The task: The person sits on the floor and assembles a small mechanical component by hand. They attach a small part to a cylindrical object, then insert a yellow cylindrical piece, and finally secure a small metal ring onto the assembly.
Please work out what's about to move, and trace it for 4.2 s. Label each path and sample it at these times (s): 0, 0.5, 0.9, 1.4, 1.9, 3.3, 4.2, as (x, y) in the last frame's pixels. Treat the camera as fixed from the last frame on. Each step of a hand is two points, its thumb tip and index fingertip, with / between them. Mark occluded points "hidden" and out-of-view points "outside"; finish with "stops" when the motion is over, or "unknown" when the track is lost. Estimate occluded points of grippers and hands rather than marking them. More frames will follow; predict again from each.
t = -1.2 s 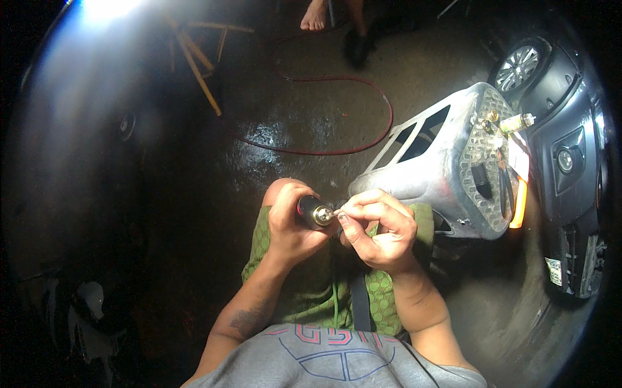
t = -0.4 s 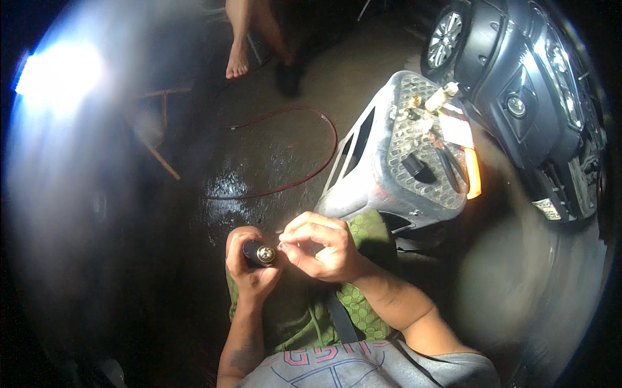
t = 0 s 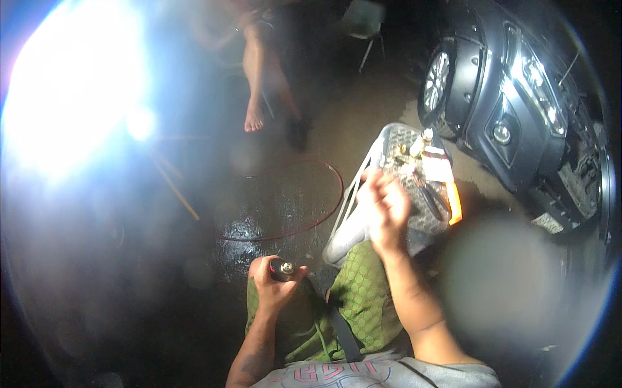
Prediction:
black vape device with metal top: (282, 270) (310, 264) (308, 261) (293, 260) (260, 278) (268, 283) (234, 289)
thin metal rod tool: (269, 267) (232, 273) (202, 275) hidden hidden hidden hidden
left hand: (300, 271)/(280, 262) (318, 270)/(303, 255) (310, 269)/(292, 254) (307, 266)/(289, 252) (243, 264)/(272, 260) (242, 268)/(275, 270) (256, 277)/(232, 279)
right hand: (365, 193)/(363, 184) (280, 205)/(278, 187) (227, 279)/(215, 259) (415, 183)/(411, 175) (337, 251)/(335, 243) (306, 278)/(305, 268) (312, 276)/(311, 269)

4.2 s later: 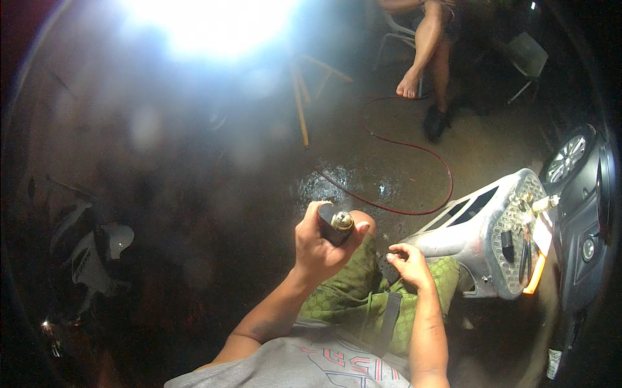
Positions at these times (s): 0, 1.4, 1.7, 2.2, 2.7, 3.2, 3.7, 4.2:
black vape device with metal top: (335, 224) (320, 240) (305, 209) (353, 235) (347, 248) (355, 241) (458, 283) (519, 252)
left hand: (367, 225)/(340, 214) (291, 221)/(335, 230) (324, 206)/(313, 210) (379, 237)/(351, 212) (373, 250)/(345, 223) (377, 255)/(368, 233) (412, 309)/(430, 258) (351, 263)/(349, 229)
right hand: (387, 257)/(390, 250) (391, 259)/(393, 252) (390, 258)/(392, 251) (387, 260)/(390, 252) (387, 260)/(392, 253) (368, 277)/(370, 248) (440, 301)/(468, 279) (503, 260)/(531, 243)

